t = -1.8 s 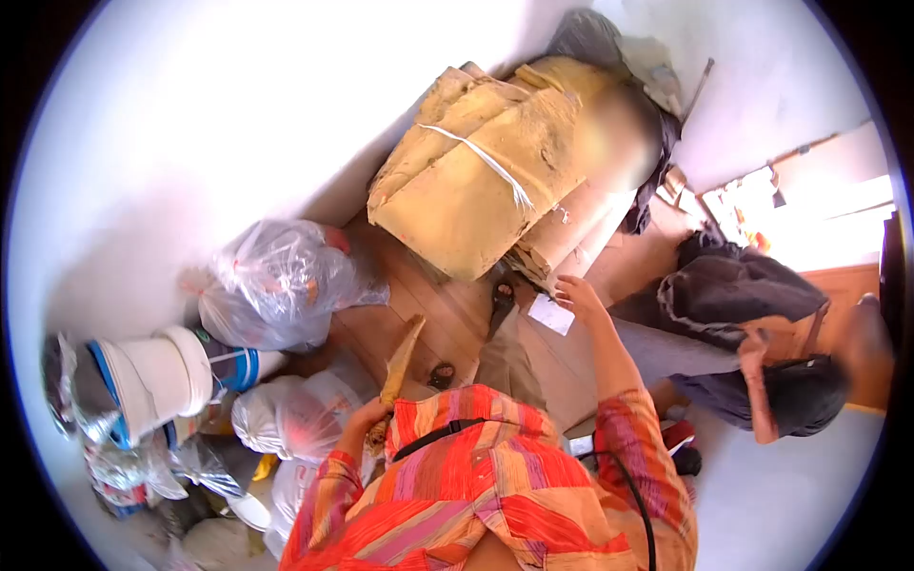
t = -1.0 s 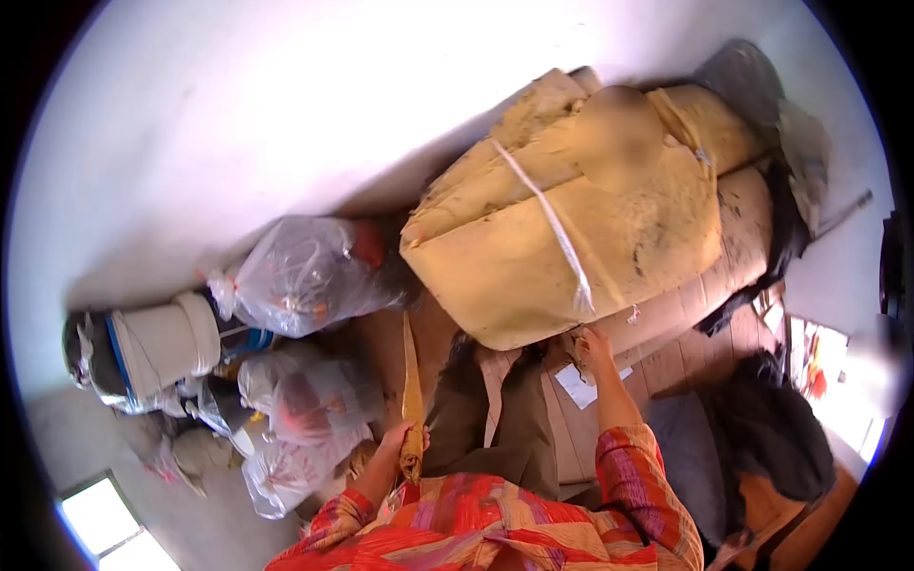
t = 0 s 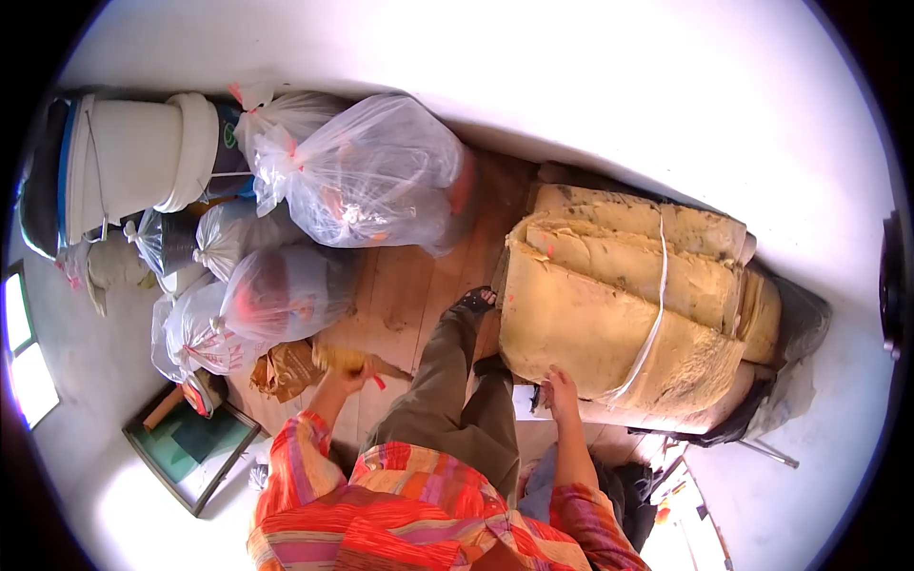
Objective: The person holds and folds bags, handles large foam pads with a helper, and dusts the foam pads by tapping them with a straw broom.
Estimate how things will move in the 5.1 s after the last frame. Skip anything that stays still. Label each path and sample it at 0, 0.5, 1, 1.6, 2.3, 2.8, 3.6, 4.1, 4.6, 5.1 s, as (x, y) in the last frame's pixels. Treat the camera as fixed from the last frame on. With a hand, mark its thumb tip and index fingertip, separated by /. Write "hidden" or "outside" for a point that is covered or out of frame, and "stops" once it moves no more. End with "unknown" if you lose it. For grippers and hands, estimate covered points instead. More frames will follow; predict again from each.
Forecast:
straw broom: (347, 360) (375, 276) (489, 562) stops
folded yellow foam pad bundle: (626, 307) (626, 307) (617, 302) (621, 332) (631, 510) (615, 516) (591, 503) (600, 520) (580, 525) (576, 506)
white plastic tie string: (661, 300) (661, 300) (660, 311) (713, 342) (711, 517) (659, 550) (628, 534) (628, 535) (592, 528) (538, 540)
left hand: (356, 344)/(369, 352) (377, 277)/(384, 271) (514, 220)/(515, 215) (550, 301)/(555, 279) outside/(601, 570) (517, 549)/(549, 556) (539, 509)/(552, 503) (530, 525)/(541, 508) (575, 535)/(585, 504) (557, 527)/(560, 502)
right hand: (551, 373)/(550, 367) (562, 401)/(561, 395) (570, 393)/(564, 394) (575, 437)/(576, 434) (603, 570)/(605, 556) (571, 566)/(572, 549) (549, 551)/(553, 545) (571, 570)/(583, 568) (547, 565)/(562, 563) (543, 543)/(556, 537)

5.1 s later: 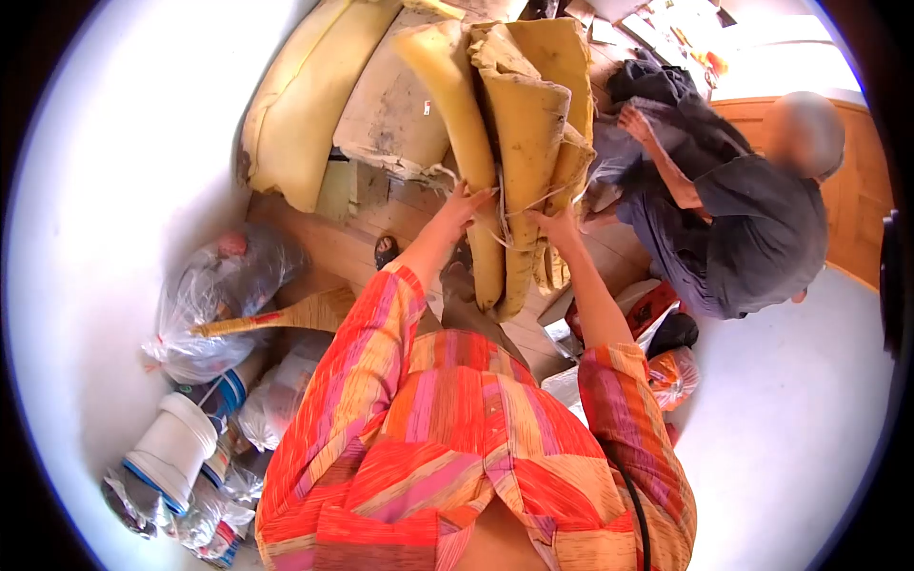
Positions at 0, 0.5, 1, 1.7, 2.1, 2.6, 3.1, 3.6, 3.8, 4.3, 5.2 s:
folded yellow foam pad bundle: (507, 157) (516, 137) (526, 135) (536, 142) (549, 153) (531, 133) (530, 130) (508, 122) (496, 131) (507, 152) (501, 174)
white plastic tie string: (503, 221) (584, 212) (589, 223) (589, 231) (595, 226) (589, 224) (596, 225) (462, 211) (460, 217) (567, 233) (514, 276)
left hand: (490, 190)/(470, 181) (436, 120)/(412, 112) (525, 175)/(553, 139) (530, 151)/(535, 146) (505, 142)/(519, 148) (496, 144)/(509, 148) (508, 109)/(509, 109) (663, 218)/(673, 210) (656, 250)/(662, 242) (454, 161)/(420, 131) (540, 299)/(539, 251)
right hand: (528, 213)/(543, 190) (498, 211)/(550, 188) (507, 215)/(545, 196) (516, 222)/(547, 202) (523, 235)/(529, 225) (522, 223)/(520, 221) (533, 231)/(549, 211) (495, 206)/(542, 183) (500, 199)/(554, 187) (469, 247)/(490, 209) (598, 205)/(613, 181)

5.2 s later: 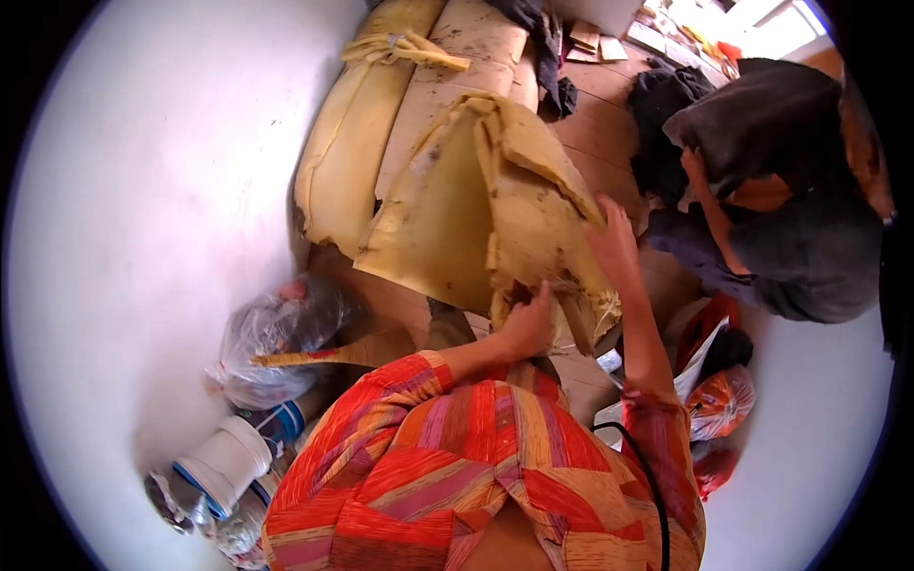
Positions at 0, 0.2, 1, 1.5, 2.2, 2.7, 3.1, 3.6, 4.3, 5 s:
straw broom: (354, 353) (354, 353) (354, 353) (354, 353) (354, 353) (354, 353) (354, 353) (354, 353) (356, 365) (495, 355)
folded yellow foam pad bundle: (493, 214) (493, 211) (612, 277) (609, 279) (601, 304) (566, 354) (565, 371) (564, 390) (560, 379) (576, 391)
white plastic tie string: (519, 305) (510, 314) (475, 333) stops
left hand: (547, 327)/(542, 282) (575, 344)/(576, 307) (598, 283)/(594, 265) (603, 305)/(594, 289) (576, 356)/(579, 346) (409, 354)/(412, 351) (454, 274)/(446, 258) (381, 347)/(381, 338) (305, 386)/(305, 379) (403, 429)/(405, 409)
right hand: (587, 229)/(600, 202) (527, 191)/(558, 144) (645, 285)/(674, 269) (633, 268)/(664, 269) (618, 295)/(646, 283) (591, 383)/(626, 377) (555, 454)/(590, 448) (545, 477)/(565, 472) (551, 468)/(570, 465) (573, 452)/(606, 447)

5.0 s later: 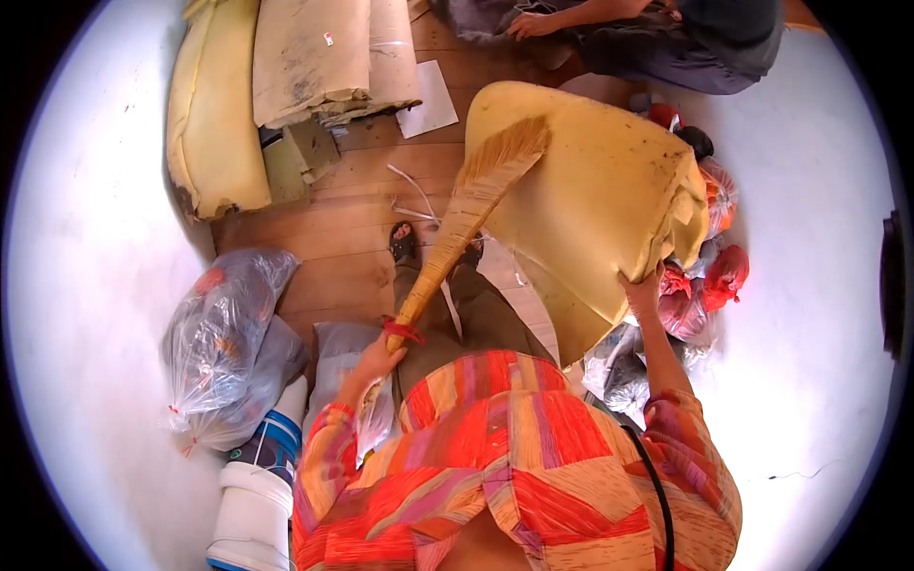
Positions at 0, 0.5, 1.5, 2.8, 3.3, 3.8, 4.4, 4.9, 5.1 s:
straw broom: (464, 218) (431, 203) (457, 227) (453, 263) (407, 207) (383, 124) (403, 174) (496, 194) (436, 143)
folded yellow foam pad bundle: (586, 200) (586, 210) (603, 225) (555, 284) (554, 267) (557, 272) (556, 284) (558, 294) (559, 284)
left hand: (406, 353)/(394, 329) (408, 385)/(399, 370) (422, 351)/(413, 349) (243, 374)/(234, 345) (230, 320)/(223, 296) (249, 301)/(240, 286) (246, 252)/(235, 229) (354, 259)/(344, 230) (306, 224)/(294, 206)
right hand: (621, 271)/(653, 249) (624, 301)/(654, 283) (630, 311)/(659, 293) (588, 387)/(590, 370) (607, 336)/(621, 329) (618, 378)/(623, 369) (592, 394)/(598, 385) (585, 404)/(591, 394) (580, 407)/(586, 398)

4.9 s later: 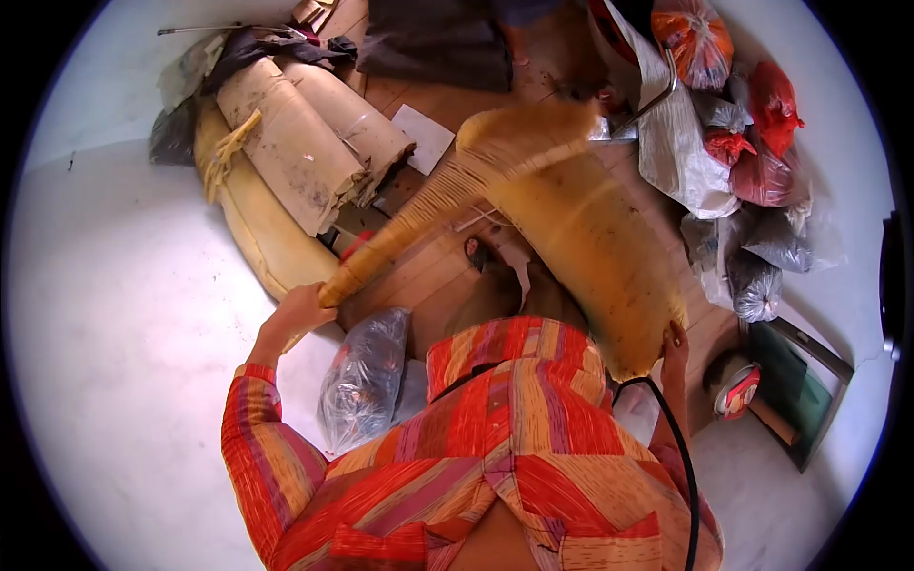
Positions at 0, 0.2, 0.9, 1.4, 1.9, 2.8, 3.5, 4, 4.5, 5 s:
straw broom: (443, 197) (387, 191) (431, 172) (478, 181) (505, 255) (398, 245) (437, 243) (337, 238) (449, 260) (456, 253)
folded yellow foam pad bundle: (586, 236) (579, 226) (581, 229) (558, 227) (505, 202) (544, 231) (549, 231) (541, 227) (561, 220) (569, 222)
left hand: (330, 308)/(325, 294) (313, 299)/(307, 292) (311, 342)/(301, 323) (409, 304)/(404, 260) (404, 370)/(401, 326) (331, 353)/(321, 318) (348, 340)/(343, 303) (327, 305)/(315, 290) (428, 353)/(411, 328) (429, 353)/(412, 328)
right hand: (665, 335)/(672, 322) (660, 341)/(667, 328) (636, 307)/(647, 281) (603, 267)/(623, 244) (585, 223)/(599, 200) (633, 247)/(654, 234) (647, 247)/(665, 234) (666, 239)/(676, 209) (576, 207)/(585, 195) (599, 211)/(604, 204)

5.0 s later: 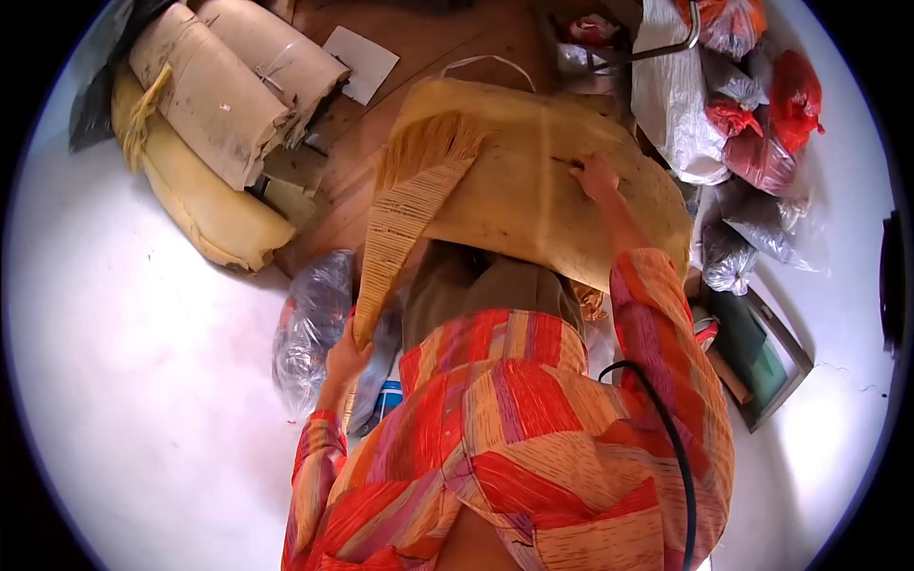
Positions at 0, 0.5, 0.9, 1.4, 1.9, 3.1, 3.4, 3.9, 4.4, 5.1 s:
straw broom: (396, 221) (408, 212) (405, 226) (390, 235) (377, 233) (467, 219) (293, 184) (318, 247) (436, 245) (302, 226)
folded yellow foam pad bundle: (536, 183) (542, 177) (566, 171) (566, 171) (546, 189) (533, 195) (530, 197) (529, 203) (522, 205) (519, 202)
left hand: (372, 345)/(351, 316) (374, 336)/(354, 308) (370, 345)/(352, 325) (359, 356)/(341, 342) (346, 353)/(330, 339) (334, 329)/(327, 288) (275, 308)/(257, 284) (305, 359)/(288, 336) (339, 351)/(330, 319) (316, 297)/(307, 296)
right hand: (574, 171)/(580, 161) (603, 147)/(606, 148) (545, 101)/(541, 100) (550, 43)/(544, 38) (677, 203)/(677, 222) (633, 204)/(663, 197) (641, 208)/(669, 203) (644, 199)/(664, 200) (630, 200)/(653, 195) (641, 231)/(664, 216)

